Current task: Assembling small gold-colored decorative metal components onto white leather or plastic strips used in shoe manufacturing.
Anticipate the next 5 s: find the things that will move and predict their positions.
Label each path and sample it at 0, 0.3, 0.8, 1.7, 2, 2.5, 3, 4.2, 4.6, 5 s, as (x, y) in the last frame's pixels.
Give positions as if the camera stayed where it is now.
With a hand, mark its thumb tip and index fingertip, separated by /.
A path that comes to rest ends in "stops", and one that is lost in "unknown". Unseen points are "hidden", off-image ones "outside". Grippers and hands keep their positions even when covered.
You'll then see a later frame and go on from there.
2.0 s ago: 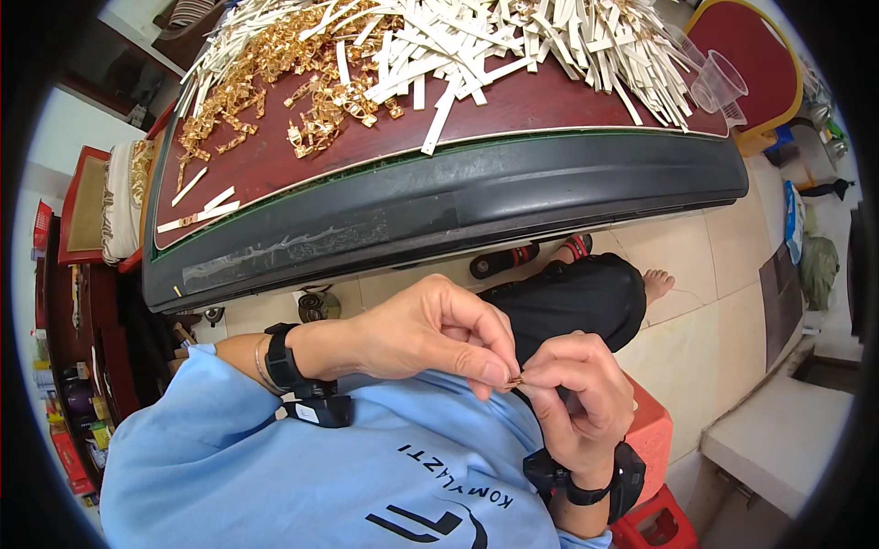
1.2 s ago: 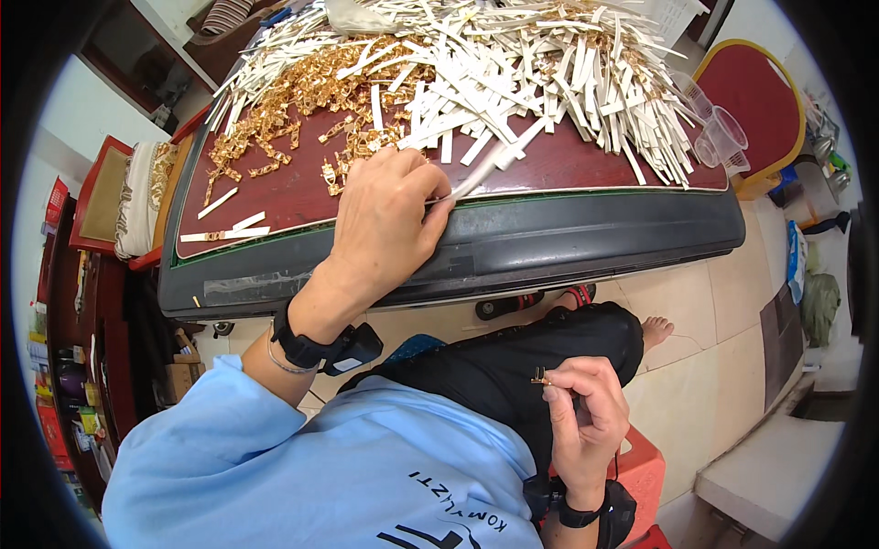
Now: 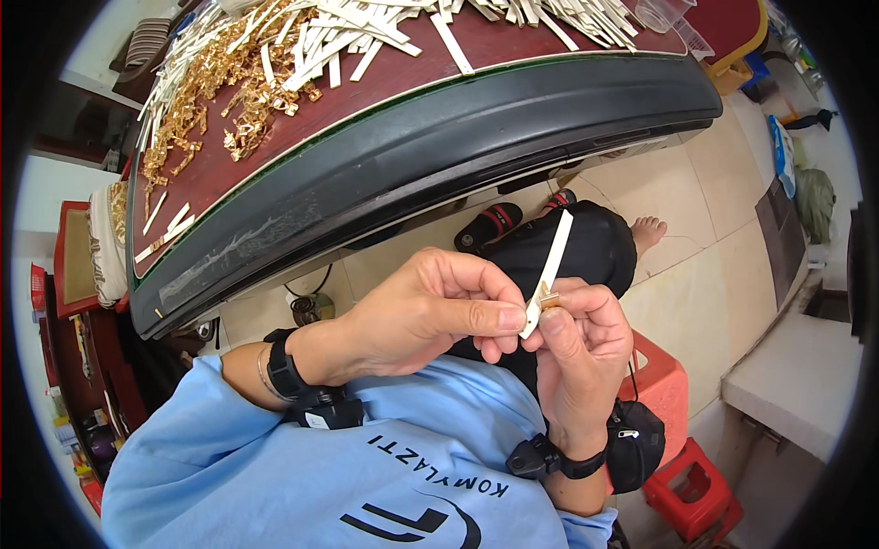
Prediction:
gold metal buckle: (548, 299) (558, 298) (549, 299) (540, 324) (550, 303) (529, 322) (525, 317) (547, 313) (549, 311) (540, 315)
white leather strip: (551, 269) (560, 271) (549, 275) (519, 292) (505, 269) (486, 248) (481, 247) (484, 299) (477, 241) (467, 265)
left hand: (509, 314)/(518, 316) (517, 320)/(526, 323) (519, 337)/(518, 335) (509, 328)/(513, 328) (500, 307)/(503, 300) (491, 284)/(500, 277) (489, 284)/(499, 274) (499, 314)/(510, 309) (511, 287)/(523, 277) (507, 304)/(517, 294)
right hand: (548, 316)/(556, 303) (557, 317)/(564, 301) (552, 319)/(559, 288) (540, 340)/(544, 303) (543, 325)/(554, 297) (516, 337)/(536, 325) (518, 332)/(537, 317) (531, 312)/(552, 275) (530, 310)/(550, 285) (529, 315)/(548, 290)

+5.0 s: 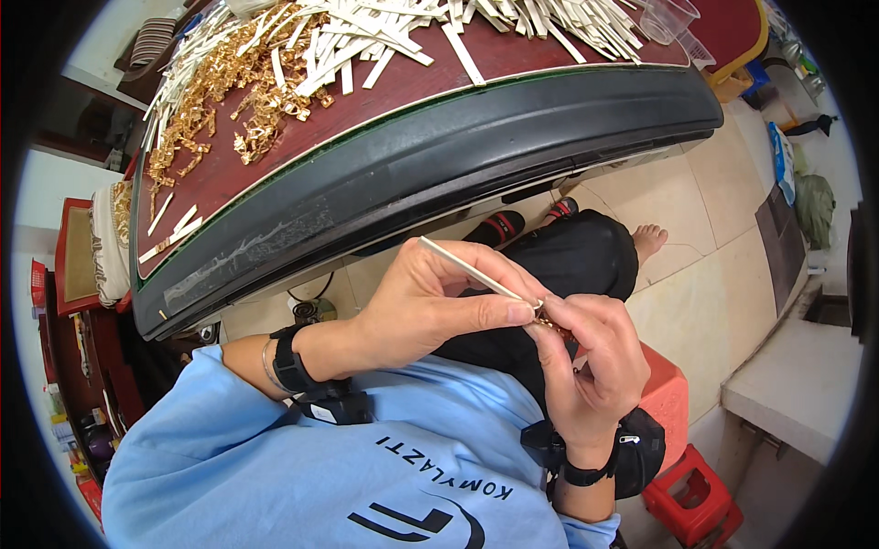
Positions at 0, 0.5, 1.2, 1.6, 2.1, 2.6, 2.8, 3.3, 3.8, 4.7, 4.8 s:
gold metal buckle: (548, 323) (547, 309) (568, 315) (563, 317) (564, 287) (577, 262) (593, 147) (579, 173) (576, 243) (560, 310) (562, 308)
white leather strip: (479, 273) (497, 248) (491, 267) (467, 284) (451, 286) (464, 294) (582, 265) (576, 261) (572, 330) hidden hidden
white leather strip: (463, 55) (463, 55) (463, 55) (463, 55) (463, 55) (463, 55) (463, 55) (448, 43) (486, 122) (531, 292) (534, 292)
left hand: (516, 311)/(526, 302) (519, 276)/(535, 278) (524, 304)/(539, 297) (517, 311)/(518, 302) (512, 296)/(512, 281) (517, 300)/(523, 275) (472, 234)/(486, 205) (477, 118)/(484, 73) (437, 142)/(442, 109) (531, 319)/(546, 300) (533, 317)/(544, 304)
right hand: (537, 322)/(556, 298) (539, 317)/(561, 307) (547, 310)/(572, 292) (536, 317)/(563, 291) (551, 299)/(559, 271) (613, 246)/(584, 240) (592, 159)/(589, 151) (578, 184)/(580, 179) (574, 254)/(574, 247) (552, 324)/(562, 309) (554, 323)/(561, 309)

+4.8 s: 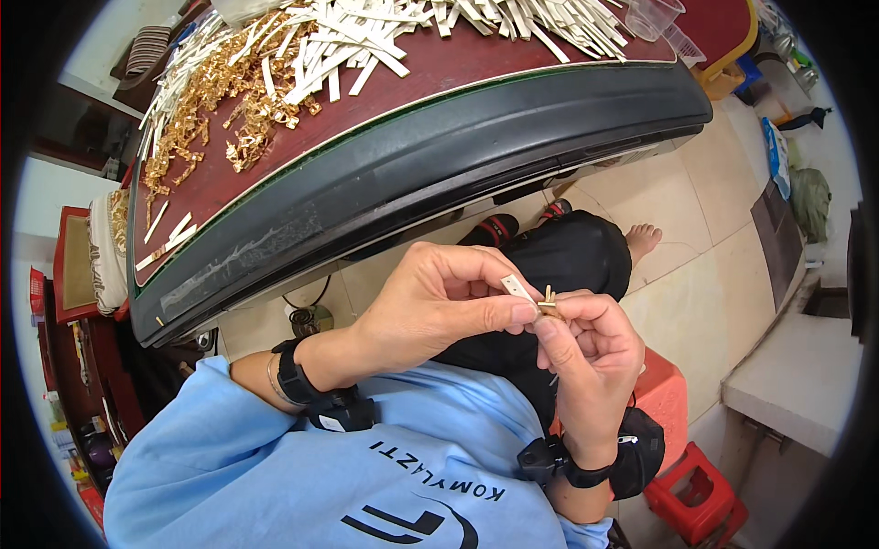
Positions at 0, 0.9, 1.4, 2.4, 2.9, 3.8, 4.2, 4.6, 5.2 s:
gold metal buckle: (549, 307) (518, 327) (512, 332) (524, 339) (525, 336) (545, 334) (520, 321) stops
white leather strip: (518, 291) (485, 315) (489, 320) (470, 325) (507, 335) (489, 270) (449, 282) (450, 287) (451, 279)
left hand: (519, 317)/(530, 304) (494, 325)/(511, 310) (490, 327)/(511, 313) (495, 343)/(509, 314) (482, 333)/(496, 324) (494, 342)/(510, 233) (493, 308)/(516, 309) (494, 313)/(517, 309) (501, 324)/(518, 316)
right hand: (541, 323)/(547, 308) (528, 342)/(534, 320) (526, 347)/(531, 325) (523, 348)/(527, 315) (531, 343)/(539, 327) (532, 349)/(549, 335) (528, 335)/(534, 318) (524, 329)/(530, 311) (524, 327)/(530, 305)

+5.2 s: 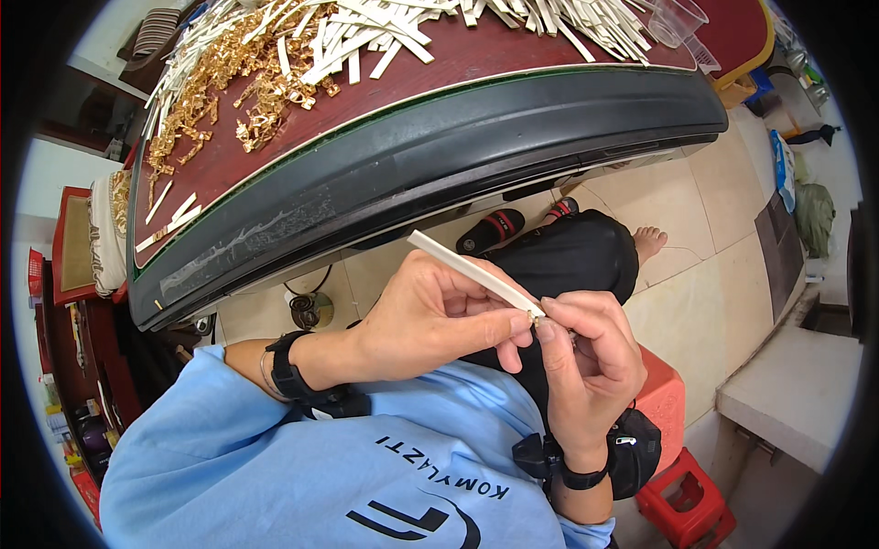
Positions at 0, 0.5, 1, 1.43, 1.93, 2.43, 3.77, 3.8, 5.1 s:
gold metal buckle: (537, 318) (541, 323) (541, 308) (533, 315) (524, 294) (519, 283) (507, 285) (508, 282) (520, 266)
white leather strip: hidden hidden hidden (563, 336) (549, 330) (539, 313) (555, 321) (556, 319) (564, 344)
white leather strip: (474, 272) (480, 300) (479, 283) (474, 265) (452, 239) (462, 218) (415, 240) (418, 236) (465, 196)
left hand: (520, 320)/(537, 313) (526, 330)/(538, 323) (521, 318)/(537, 309) (510, 313)/(522, 311) (500, 283)/(505, 277) (504, 278)/(509, 276) (517, 305)/(525, 302) (517, 303)/(525, 300) (498, 273)/(483, 276)
right hand: (541, 324)/(549, 303) (542, 328)/(556, 308) (546, 315)/(553, 295) (537, 322)/(546, 290) (558, 311)/(557, 269) (540, 321)/(531, 295) (533, 308)/(535, 293) (532, 307)/(533, 292) (521, 287)/(514, 267)

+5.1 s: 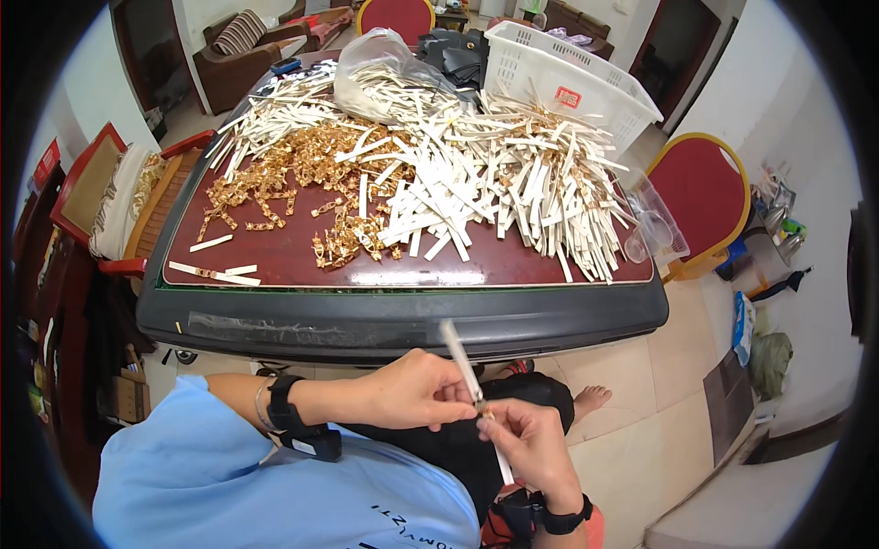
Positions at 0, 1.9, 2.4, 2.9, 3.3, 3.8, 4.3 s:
left hand: (472, 412)/(460, 411) outside (600, 402)/(604, 395) (585, 456)/(591, 449) outside unknown
right hand: (482, 423)/(480, 410) (519, 468)/(524, 435) unknown

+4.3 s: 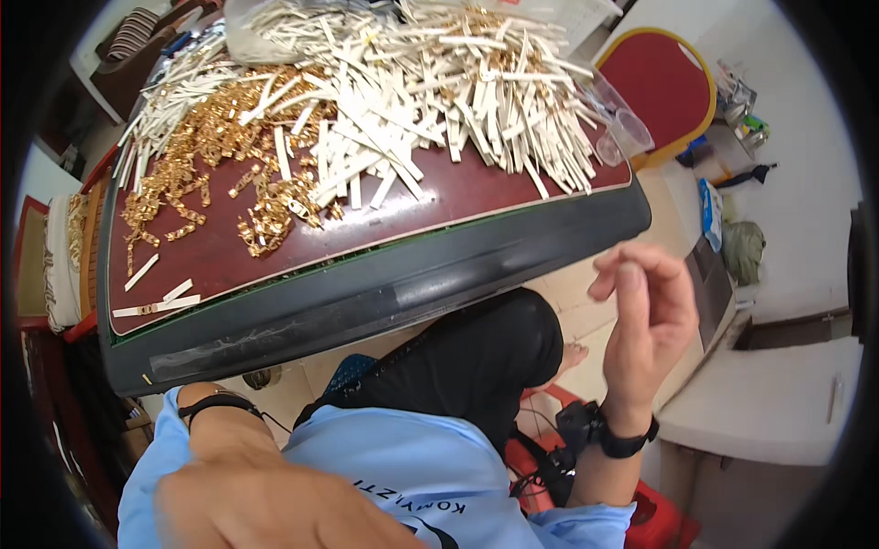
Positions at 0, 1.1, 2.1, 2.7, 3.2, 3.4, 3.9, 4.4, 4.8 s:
white leather strip: (402, 176) (403, 155) (287, 231) (279, 233) (280, 233) (285, 239) (272, 241) (291, 202) (268, 190)
small bunch of white strips: hidden (348, 179) (348, 179) (348, 179) (348, 179) (348, 179) (348, 179) (351, 162) (406, 115)
right hand: (624, 270)/(624, 255) (438, 181)/(446, 182) (353, 274)/(332, 236) (349, 279)/(327, 234) (348, 280)/(331, 245) (342, 279)/(333, 256) (348, 230)/(338, 204) (369, 195)/(361, 163) (431, 141)/(432, 134)

